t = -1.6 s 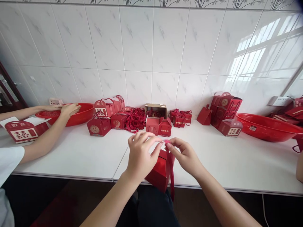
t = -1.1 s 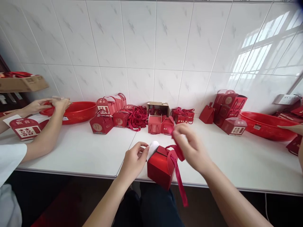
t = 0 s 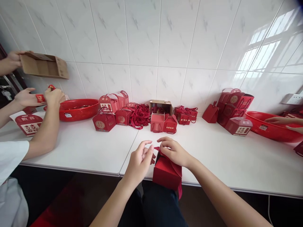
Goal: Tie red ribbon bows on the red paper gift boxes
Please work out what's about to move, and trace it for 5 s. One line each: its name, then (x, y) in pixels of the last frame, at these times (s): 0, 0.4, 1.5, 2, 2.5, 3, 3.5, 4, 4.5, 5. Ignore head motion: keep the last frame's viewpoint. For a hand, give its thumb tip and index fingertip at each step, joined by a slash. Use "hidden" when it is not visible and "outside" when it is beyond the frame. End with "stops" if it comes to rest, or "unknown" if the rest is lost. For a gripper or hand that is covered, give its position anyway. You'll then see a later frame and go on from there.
small red paper gift box: (167, 170) (167, 167) (170, 167) (170, 167) (171, 165) (171, 166) (171, 166) (171, 166) (171, 166) (169, 164)
red satin ribbon: (166, 151) (165, 148) (173, 154) (169, 157) (174, 154) (177, 151) (174, 151) (171, 151) (174, 150) (181, 143)
left hand: (154, 146)/(154, 145) (136, 152)/(131, 158) (159, 150)/(156, 164) (152, 156)/(142, 165) (155, 177)/(153, 189) (156, 178)/(159, 175) (146, 157)/(145, 153) (137, 148)/(138, 145) (154, 121)/(152, 118) (173, 107)/(174, 106)
right hand: (161, 148)/(161, 156) (185, 141)/(182, 143) (185, 144)/(195, 156) (182, 153)/(189, 165) (189, 167)/(195, 181) (197, 150)/(186, 147) (197, 149)/(191, 147) (202, 149)/(200, 147) (205, 125)/(201, 125) (191, 109)/(186, 109)

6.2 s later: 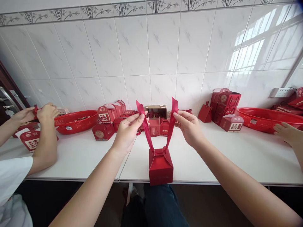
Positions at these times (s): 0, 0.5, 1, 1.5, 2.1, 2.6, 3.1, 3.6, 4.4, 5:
red satin ribbon: (164, 149) (157, 123) (156, 130) (153, 134) (158, 156) (158, 157) (159, 158) (159, 156) (160, 156) (162, 156)
left hand: (144, 115)/(146, 112) (156, 114)/(142, 103) (155, 128)/(153, 114) (154, 130)/(150, 114) (123, 167)/(126, 155) (153, 158)/(148, 153) (145, 165)/(143, 169) (157, 156)/(163, 154) (160, 163)/(163, 160) (157, 156)/(150, 160)
right hand: (175, 114)/(173, 116) (162, 120)/(159, 120) (162, 124)/(161, 130) (162, 131)/(157, 132) (191, 155)/(192, 156) (165, 152)/(163, 152) (176, 159)/(180, 166) (160, 157)/(163, 162) (166, 161)/(167, 162) (174, 158)/(177, 157)

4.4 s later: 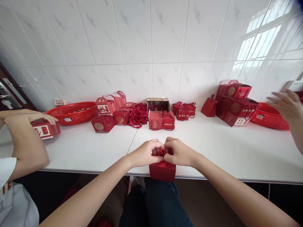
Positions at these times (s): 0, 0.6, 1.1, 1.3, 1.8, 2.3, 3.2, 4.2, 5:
small red paper gift box: (163, 166) (164, 162) (165, 163) (164, 162) (177, 150) (200, 119) (193, 113) (191, 115) (191, 115)
red satin ribbon: (162, 151) (164, 152) (162, 152) (161, 152) (176, 140) (201, 113) (194, 108) (191, 107) (191, 107)
left hand: (162, 158)/(165, 155) (158, 151)/(151, 155) (157, 147)/(150, 155) (155, 147)/(146, 153) (169, 143)/(167, 140) (163, 149)/(164, 141) unknown
right hand: (168, 156)/(170, 157) (177, 154)/(180, 153) (177, 155)/(180, 157) (177, 154)/(181, 157) (175, 163)/(172, 147) (195, 121)/(199, 114) (191, 114)/(200, 107) (175, 119)/(173, 114) (180, 128)/(180, 128)

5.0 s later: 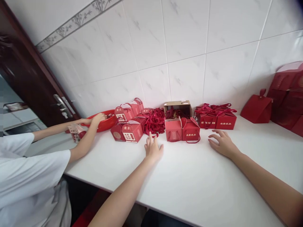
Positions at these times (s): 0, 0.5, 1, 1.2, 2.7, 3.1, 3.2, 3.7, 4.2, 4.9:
red satin ribbon: (152, 134) (153, 142) (178, 186) (182, 185) (185, 178) (211, 194) (227, 210) hidden outside outside
red printed gift box with cord handles: (174, 130) (174, 130) (174, 130) (174, 130) (171, 135) (169, 167) (172, 181) (174, 197) (173, 197) (173, 200)
left hand: (162, 146)/(158, 139) (157, 162)/(161, 161) outside/(170, 221) outside/(163, 221) (165, 127)/(166, 128) (163, 148)/(163, 145) (165, 157)/(166, 154) (168, 162)/(172, 145) (168, 163)/(173, 156) (169, 163)/(173, 159)
right hand: (209, 140)/(208, 138) (203, 161)/(201, 165) (180, 171)/(177, 170) (193, 163)/(193, 161) (213, 140)/(215, 144) (263, 152)/(272, 164) unknown

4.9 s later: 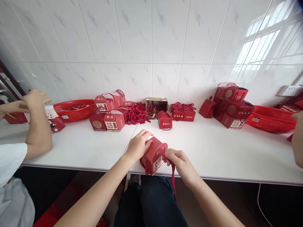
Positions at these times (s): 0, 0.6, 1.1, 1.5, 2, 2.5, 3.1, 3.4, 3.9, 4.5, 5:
red satin ribbon: (173, 173) (171, 167) (171, 167) (166, 162) (164, 155) (189, 141) (164, 151) (159, 143) (153, 145) (150, 145) (155, 144)
red printed gift box with cord handles: (153, 156) (153, 156) (154, 156) (153, 156) (154, 154) (152, 155) (153, 157) (153, 158) (154, 162) (155, 163) (156, 161)
left hand: (151, 139)/(154, 137) (140, 131)/(140, 125) (153, 142)/(157, 140) (153, 135)/(157, 138) (145, 131)/(146, 130) (148, 139)/(145, 137) (150, 144)/(148, 140) (151, 145)/(147, 141) (147, 143)/(145, 143) (144, 139)/(145, 147) (131, 143)/(130, 144)
right hand: (165, 152)/(171, 166) (163, 147)/(167, 160) (162, 146)/(164, 158) (165, 143)/(166, 144) (157, 133)/(156, 139) (244, 121)/(236, 120) (163, 130)/(163, 133) (156, 133)/(158, 137) (153, 141)/(155, 144) (148, 143)/(150, 147) (178, 145)/(177, 147)

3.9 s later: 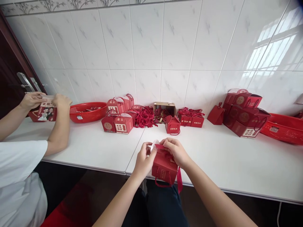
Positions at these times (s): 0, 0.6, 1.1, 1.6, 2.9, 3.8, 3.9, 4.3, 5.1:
red satin ribbon: (163, 148) (160, 148) (163, 148) (170, 147) (173, 157) (172, 150) (173, 151) stops
red printed gift box with cord handles: (165, 165) (166, 166) (166, 165) (167, 164) (171, 167) stops
left hand: (157, 146)/(154, 146) (155, 142)/(155, 150) (141, 145)/(140, 146) (159, 144)/(158, 151) (158, 155)/(150, 162) (147, 149)/(149, 144) (145, 144)/(147, 139) (159, 125)/(159, 121) (163, 99)/(165, 100)
right hand: (164, 144)/(165, 147) (159, 146)/(160, 150) (188, 150)/(187, 152) (182, 152)/(181, 163) (188, 157)/(194, 160) (201, 158)/(191, 167) (206, 156)/(197, 152) (201, 134)/(198, 132) (198, 119)/(193, 119)

